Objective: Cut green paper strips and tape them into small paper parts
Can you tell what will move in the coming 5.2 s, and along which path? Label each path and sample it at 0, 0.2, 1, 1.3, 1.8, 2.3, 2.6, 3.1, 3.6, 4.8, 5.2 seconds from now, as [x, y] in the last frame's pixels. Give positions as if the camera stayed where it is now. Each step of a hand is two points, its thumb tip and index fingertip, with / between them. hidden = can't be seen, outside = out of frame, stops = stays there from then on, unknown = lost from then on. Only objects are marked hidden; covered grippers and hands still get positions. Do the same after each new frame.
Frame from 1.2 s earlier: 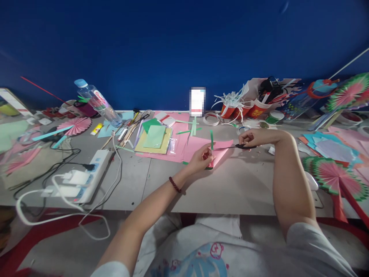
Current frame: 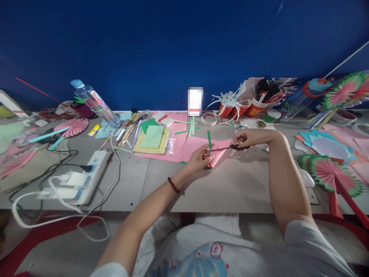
black-handled scissors: [232, 147] [232, 147] [230, 147] [230, 146] [231, 146] [235, 137] [232, 129] [213, 132] [210, 132] stops
short green paper strip: [209, 140] [209, 140] [209, 140] [208, 139] [207, 140] [212, 150] stops
left hand: [215, 156]/[215, 146] [215, 156]/[214, 146] [214, 156]/[213, 145] [214, 156]/[213, 146] [214, 156]/[213, 146] [216, 157]/[214, 148] [219, 166]/[221, 167] [228, 188]/[224, 176] [239, 192]/[229, 166] [238, 198]/[231, 183] [239, 205]/[234, 181]
right hand: [235, 150]/[239, 148] [235, 150]/[239, 148] [235, 149]/[238, 148] [234, 149]/[238, 148] [235, 149]/[238, 148] [236, 141]/[236, 141] [230, 132]/[232, 134] [210, 133]/[216, 135] [208, 131]/[212, 134] stops

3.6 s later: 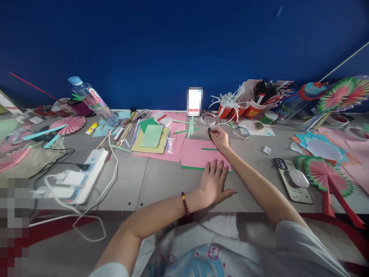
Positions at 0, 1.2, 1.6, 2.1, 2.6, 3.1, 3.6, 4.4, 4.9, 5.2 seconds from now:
short green paper strip: [209, 149] [209, 149] [209, 149] [209, 149] [209, 149] [209, 149] [215, 149] [179, 132] [177, 126] [177, 125]
left hand: [237, 192]/[227, 166] [236, 197]/[230, 182] [237, 204]/[232, 181] [239, 209]/[232, 181] [237, 204]/[233, 180] [211, 157]/[214, 156] [202, 151]/[205, 153] [175, 132]/[174, 135] [175, 120]/[174, 121] [174, 121]/[175, 122]
right hand: [207, 131]/[211, 134] [206, 132]/[211, 135] [206, 133]/[210, 135] [206, 133]/[210, 136] [214, 133]/[213, 132] stops

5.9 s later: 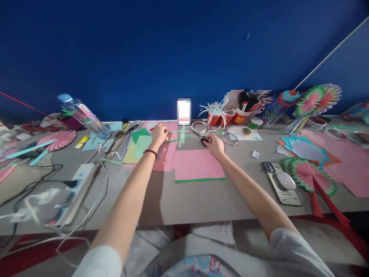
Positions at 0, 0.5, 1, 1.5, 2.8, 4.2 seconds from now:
light green paper strip: hidden hidden hidden hidden [173, 130] [170, 148]
left hand: [168, 131]/[168, 133] [167, 128]/[167, 132] [169, 136]/[171, 137] [182, 136]/[185, 134] [167, 126]/[169, 129] [175, 146]/[176, 152]
right hand: [204, 142]/[206, 140] [206, 145]/[208, 144] [206, 141]/[206, 143] [205, 141]/[206, 143] [205, 142]/[206, 143] [174, 154]/[172, 156]

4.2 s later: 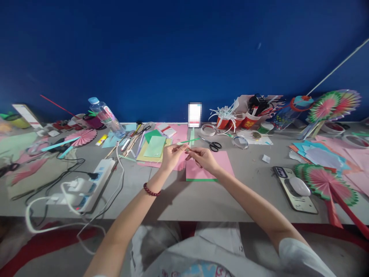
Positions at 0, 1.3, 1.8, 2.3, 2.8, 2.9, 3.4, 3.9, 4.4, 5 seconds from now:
light green paper strip: [183, 147] [193, 170] [190, 169] [191, 171] [191, 170] [191, 170] [190, 170] [191, 171] [194, 177] hidden
thin white tape roll: [240, 142] [223, 136] [207, 128] [199, 140] [197, 149] [197, 149] [199, 149] [198, 156] [201, 157] [199, 159]
left hand: [189, 144]/[189, 150] [194, 158]/[188, 165] [191, 157]/[184, 166] [194, 166]/[189, 169] [195, 168]/[190, 173] [195, 169]/[191, 173] [194, 169]/[192, 173] [198, 169]/[197, 174] [202, 174]/[200, 177] [203, 176]/[201, 177]
right hand: [188, 152]/[185, 155] [229, 138]/[222, 134] [210, 132]/[208, 133] [200, 154]/[199, 153] [198, 162]/[193, 163] [198, 163]/[194, 163] [201, 161]/[195, 160] [202, 159]/[197, 153] [202, 163]/[198, 154] [205, 156]/[203, 160]

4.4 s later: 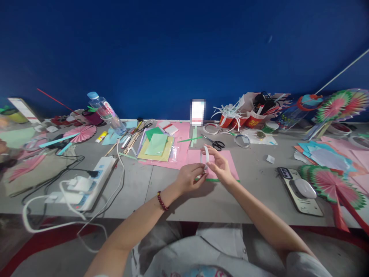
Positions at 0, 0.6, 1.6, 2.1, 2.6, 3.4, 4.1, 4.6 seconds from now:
light green paper strip: [198, 177] hidden [189, 175] [187, 173] [192, 174] [194, 171] [193, 171] [193, 175]
left hand: [206, 174]/[204, 177] [207, 176]/[204, 177] [188, 156]/[186, 166] [187, 155]/[182, 162] [191, 153]/[187, 159] [197, 161]/[195, 168] [197, 161]/[195, 168] [199, 167]/[198, 171]
right hand: [206, 163]/[202, 154] [210, 156]/[207, 159] [249, 135]/[247, 140] [252, 140]/[250, 145] [208, 155]/[202, 161] [203, 160]/[203, 163] [199, 162]/[199, 163] [203, 160]/[201, 162]

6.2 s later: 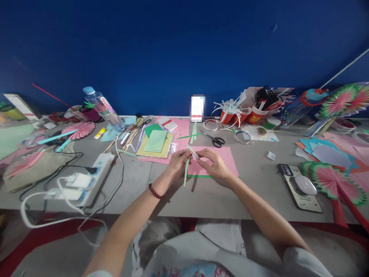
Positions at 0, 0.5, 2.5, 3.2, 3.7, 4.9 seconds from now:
light green paper strip: [186, 171] [188, 171] [186, 174] [188, 173] [189, 170] [188, 163]
thin white tape roll: [193, 152] [194, 153] [197, 154] [197, 154] [194, 153] [201, 147]
left hand: [194, 151]/[191, 159] [194, 152]/[192, 159] [193, 153]/[195, 154] [194, 153]/[194, 158] [193, 150]/[193, 159] [195, 156]/[200, 155]
right hand: [198, 161]/[194, 155] [200, 158]/[198, 156] [245, 133]/[244, 142] [244, 137]/[244, 136] [196, 161]/[195, 164] [199, 156]/[198, 158]

